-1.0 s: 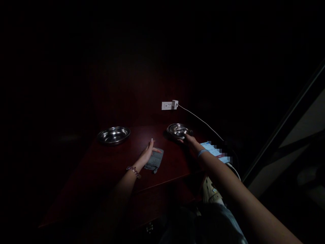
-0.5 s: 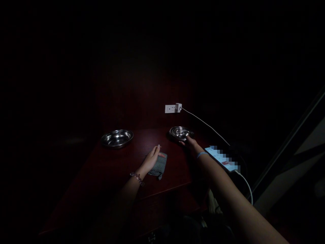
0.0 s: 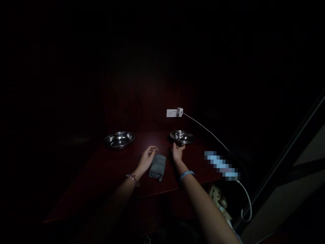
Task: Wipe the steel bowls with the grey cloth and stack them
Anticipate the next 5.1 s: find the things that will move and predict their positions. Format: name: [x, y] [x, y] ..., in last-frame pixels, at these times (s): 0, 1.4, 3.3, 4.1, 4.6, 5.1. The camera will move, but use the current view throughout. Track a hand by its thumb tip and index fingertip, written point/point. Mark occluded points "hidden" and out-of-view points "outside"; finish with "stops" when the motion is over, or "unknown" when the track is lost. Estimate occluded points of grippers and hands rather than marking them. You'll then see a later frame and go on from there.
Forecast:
steel bowl: [119, 139] [126, 139] [150, 140] [153, 144] [158, 148] [160, 150]
grey cloth: [157, 167] [157, 167] [157, 167] [160, 163] [169, 147] [163, 156]
left hand: [156, 149]/[158, 149] [126, 141]/[126, 140] [141, 147]/[142, 142] [146, 147]/[142, 139] [147, 146]/[147, 143] [148, 143]/[149, 142]
right hand: [174, 143]/[181, 142] [173, 149]/[171, 148] [155, 160]/[155, 152] [157, 166]/[156, 164] [182, 141]/[174, 142] [160, 162]/[158, 161]

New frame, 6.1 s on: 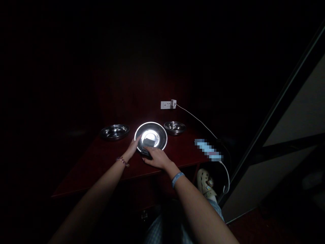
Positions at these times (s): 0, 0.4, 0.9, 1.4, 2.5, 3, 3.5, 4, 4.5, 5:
grey cloth: [148, 146] [146, 147] [149, 147] [147, 147] [153, 146] [147, 145] [158, 143] [161, 136] [147, 144] [149, 145]
left hand: [141, 133]/[143, 133] [142, 134]/[143, 133] [143, 134]/[143, 133] [141, 133]/[141, 134] [146, 139]/[145, 134] [147, 138]/[144, 134] [141, 133]/[143, 133] [143, 134]/[145, 135] [140, 133]/[145, 134] [140, 133]/[144, 134]
right hand: [142, 158]/[142, 147] [144, 158]/[143, 147] [144, 158]/[143, 146] [143, 159]/[142, 150] [150, 156]/[147, 147] [142, 153]/[142, 144] [151, 152]/[152, 147] [155, 147]/[155, 136] [143, 153]/[142, 145] [147, 153]/[145, 147]

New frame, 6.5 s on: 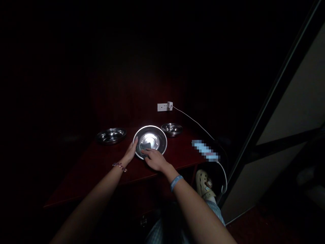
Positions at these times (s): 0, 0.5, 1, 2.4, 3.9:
grey cloth: [145, 148] [146, 144] [157, 137] [155, 143] [158, 129]
left hand: [137, 136]/[141, 137] [140, 138]/[143, 137] [144, 140]/[144, 137] [136, 136]/[141, 136] [138, 137]/[142, 136]
right hand: [146, 157]/[140, 150] [146, 154]/[140, 143] [153, 148]/[151, 136] [161, 141]/[161, 139] [159, 144]/[152, 132]

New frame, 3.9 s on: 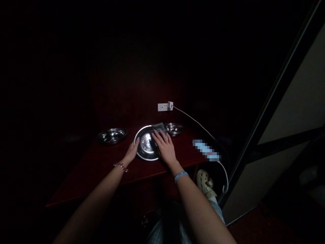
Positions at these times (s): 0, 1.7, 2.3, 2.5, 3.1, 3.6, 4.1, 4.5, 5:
steel bowl: [151, 143] hidden [153, 143] [154, 144] [155, 145] [153, 143] [147, 139] [144, 139] [144, 133]
grey cloth: [159, 129] [142, 149] [146, 139] [149, 137] [156, 134] [144, 144] [139, 148] [143, 148] [144, 144]
right hand: [159, 144]/[152, 132] [143, 150]/[142, 152] [142, 142]/[141, 134] [146, 138]/[146, 131] [152, 137]/[152, 130] [143, 145]/[139, 138] [142, 153]/[137, 149] [142, 158]/[143, 151] [148, 149]/[140, 144]

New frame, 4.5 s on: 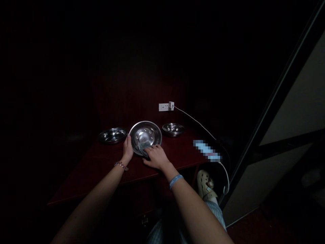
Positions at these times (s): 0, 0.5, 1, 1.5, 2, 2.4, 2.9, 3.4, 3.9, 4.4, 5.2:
steel bowl: [145, 138] [145, 133] [148, 136] [146, 144] [146, 143] [145, 142] [149, 144] [149, 143] [151, 143] [147, 144] [145, 144]
grey cloth: [144, 148] [145, 143] [165, 140] [164, 142] [169, 138] [165, 135] [163, 137] [140, 139] [143, 133] [161, 135] [156, 149]
left hand: [128, 133]/[133, 133] [125, 132]/[134, 129] [131, 134]/[139, 135] [135, 135]/[137, 138] unknown
right hand: [143, 158]/[144, 150] [148, 149]/[141, 143] [158, 132]/[155, 132] [158, 134]/[156, 137] [172, 134]/[169, 133] [165, 134]/[163, 131] [159, 138]/[161, 131] [137, 153]/[134, 139] [140, 147]/[138, 134] [157, 138]/[157, 134] [153, 143]/[156, 149]

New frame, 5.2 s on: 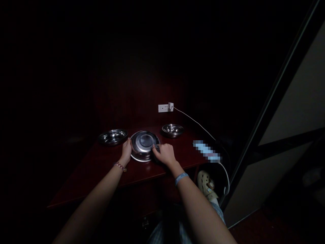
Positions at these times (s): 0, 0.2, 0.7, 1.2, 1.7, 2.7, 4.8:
grey cloth: [156, 150] [151, 157] [160, 133] [139, 143] [136, 138] [157, 132] [135, 139]
right hand: [152, 144]/[156, 150] [149, 144]/[153, 153] [163, 134]/[158, 133] [133, 161]/[130, 146] [133, 156]/[127, 147] [150, 144]/[147, 134] [132, 157]/[126, 149]

